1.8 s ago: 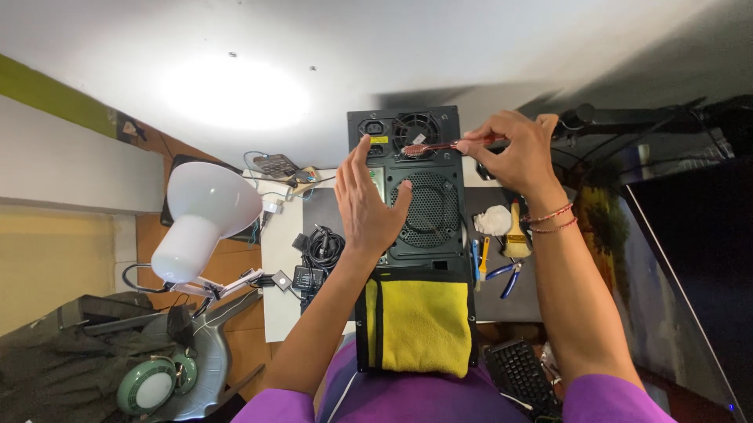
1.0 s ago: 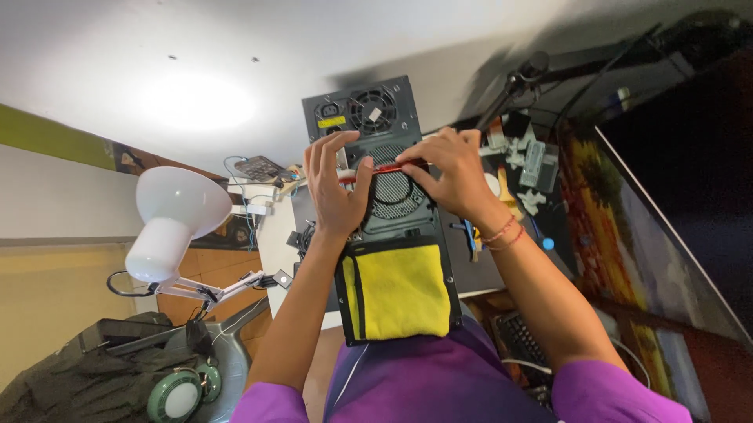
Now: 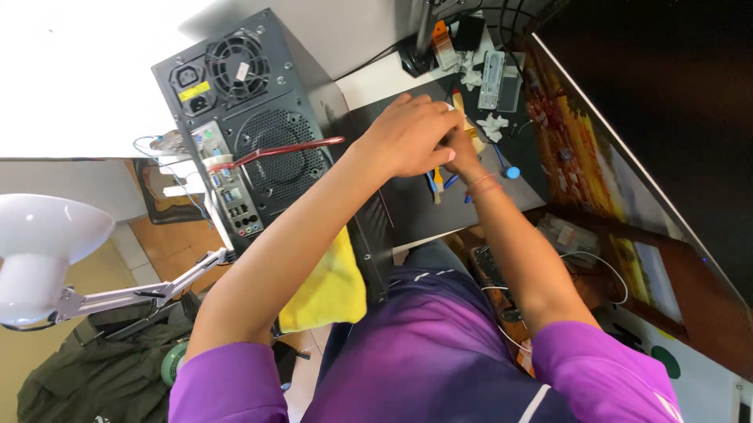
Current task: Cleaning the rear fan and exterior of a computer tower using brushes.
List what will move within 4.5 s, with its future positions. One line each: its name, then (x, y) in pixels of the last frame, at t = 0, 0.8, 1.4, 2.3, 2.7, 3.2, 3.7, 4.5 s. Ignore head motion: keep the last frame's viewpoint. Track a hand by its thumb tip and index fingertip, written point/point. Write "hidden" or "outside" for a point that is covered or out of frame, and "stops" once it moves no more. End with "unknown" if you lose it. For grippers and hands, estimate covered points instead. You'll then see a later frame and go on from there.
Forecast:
small yellow-handled brush: (439, 180) (438, 157) (418, 131) (184, 153) (202, 77) (176, 65) (175, 67) (167, 62)
small blue-handled brush: (432, 186) (431, 160) (430, 136) (205, 172) (166, 171) (162, 129) (156, 124) (165, 126)
left hand: (448, 157)/(451, 130) (433, 149)/(428, 126) (429, 142)/(422, 116) (204, 157)/(230, 154) (171, 137)/(169, 114) (164, 99)/(158, 78) stops
right hand: (426, 142)/(435, 124) (433, 179)/(432, 175) (420, 157)/(424, 147) (231, 196)/(231, 176) (218, 114)/(230, 109) (195, 82)/(194, 70) (195, 79)/(189, 69) (191, 79)/(187, 71)

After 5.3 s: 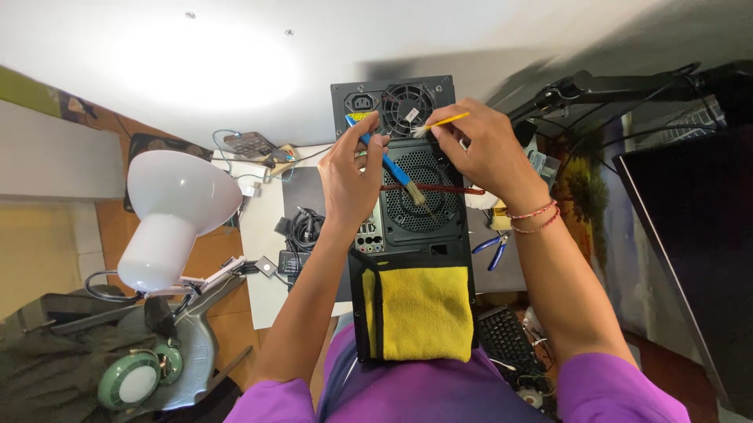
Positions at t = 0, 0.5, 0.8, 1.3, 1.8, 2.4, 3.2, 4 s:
small yellow-handled brush: (444, 121) (437, 130) (438, 135) (443, 134) (478, 112) (441, 113) (444, 115) (504, 78)
right hand: (436, 132)/(431, 125) (426, 138)/(423, 129) (428, 139)/(426, 131) (437, 137)/(433, 129) (461, 118)/(457, 109) (433, 125)/(428, 119) (435, 121)/(431, 116) (491, 83)/(475, 83)

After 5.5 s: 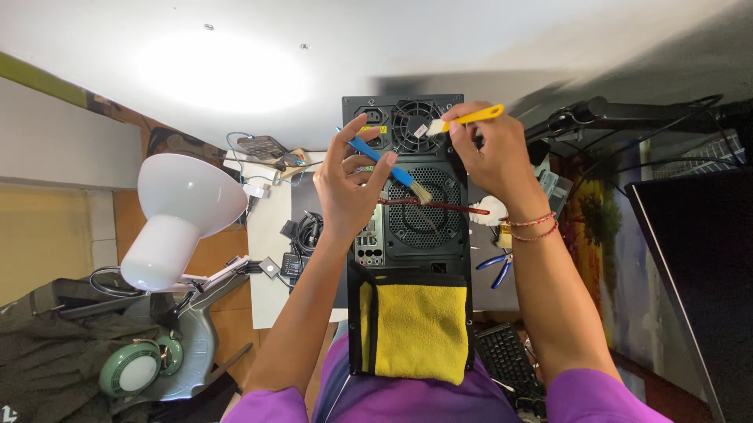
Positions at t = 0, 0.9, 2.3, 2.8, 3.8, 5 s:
small yellow-handled brush: (466, 119) (462, 119) (392, 156) (376, 155) (378, 162) (378, 162)
small blue-handled brush: (388, 167) (388, 159) (392, 172) (383, 161) (497, 123) (456, 128)
left hand: (391, 155)/(365, 117) (390, 154)/(358, 111) (396, 172)/(401, 159) (383, 160)/(385, 146) (377, 164)/(377, 152) (375, 163)/(377, 152)
right hand: (454, 126)/(449, 121) (447, 128)/(445, 127) (410, 166)/(402, 157) (388, 179)/(403, 160) (462, 117)/(461, 112) (431, 134)/(435, 128)

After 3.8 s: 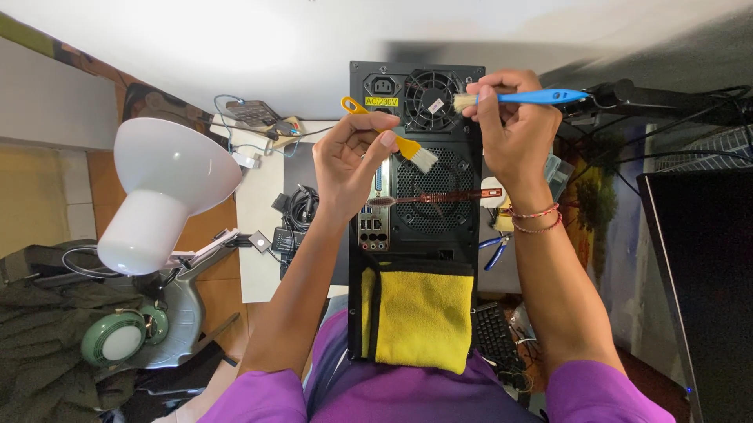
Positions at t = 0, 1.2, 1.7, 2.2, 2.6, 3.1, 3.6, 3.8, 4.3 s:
small blue-handled brush: (522, 98) (478, 101) (475, 97) (477, 92) (474, 95) (478, 86) (491, 87) (495, 89) (513, 87)
right hand: (485, 88)/(484, 83) (449, 105)/(455, 99) (446, 107)/(456, 101) (445, 108)/(454, 100) (443, 104)/(452, 98) (445, 101)/(452, 98) (460, 90)/(461, 96) (489, 77)/(469, 98) (502, 76)/(496, 86)

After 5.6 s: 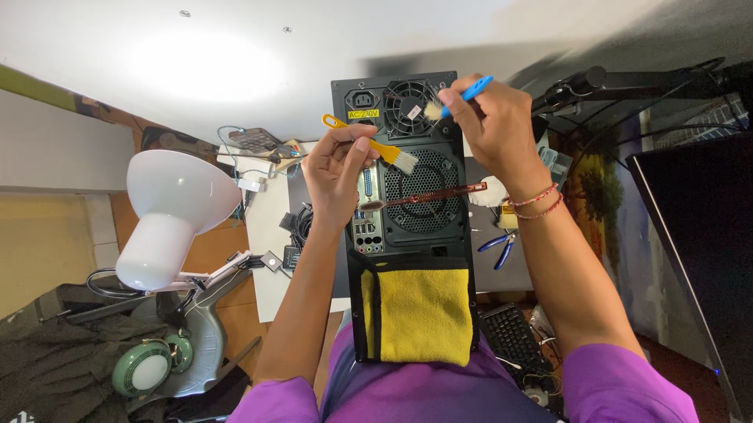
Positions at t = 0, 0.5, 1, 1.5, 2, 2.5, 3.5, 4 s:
small blue-handled brush: (459, 99) (448, 85) (449, 89) (452, 88) (451, 102) (449, 99) (462, 99) (456, 100)
right hand: (445, 92)/(451, 97) (426, 84)/(445, 90) (431, 87)/(444, 90) (433, 86)/(442, 89) (433, 97)/(442, 101) (431, 98)/(441, 102) (443, 95)/(442, 86) (437, 101)/(435, 91)

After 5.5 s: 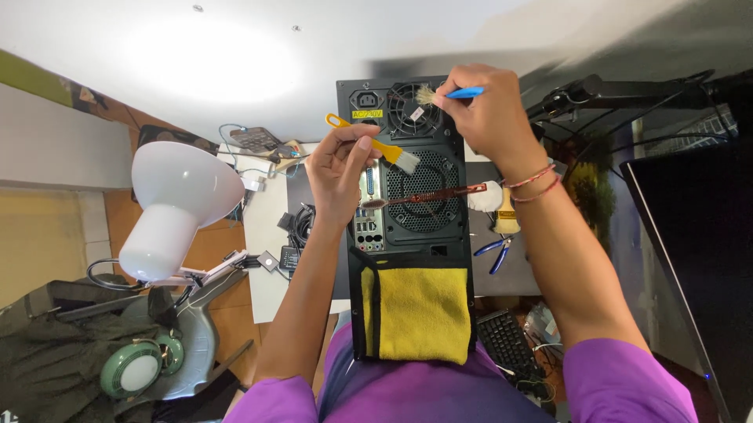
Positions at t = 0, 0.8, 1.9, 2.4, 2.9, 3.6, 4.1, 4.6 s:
small blue-handled brush: (452, 94) (472, 82) (450, 85) (456, 62) (459, 71) (458, 68) (433, 85) (463, 86)
right hand: (434, 103)/(449, 99) (449, 93)/(459, 90) (435, 99)/(440, 93) (438, 88)/(443, 81) (434, 89)/(443, 81) (432, 91)/(438, 89) (426, 90)/(432, 86) (438, 82)/(445, 86)

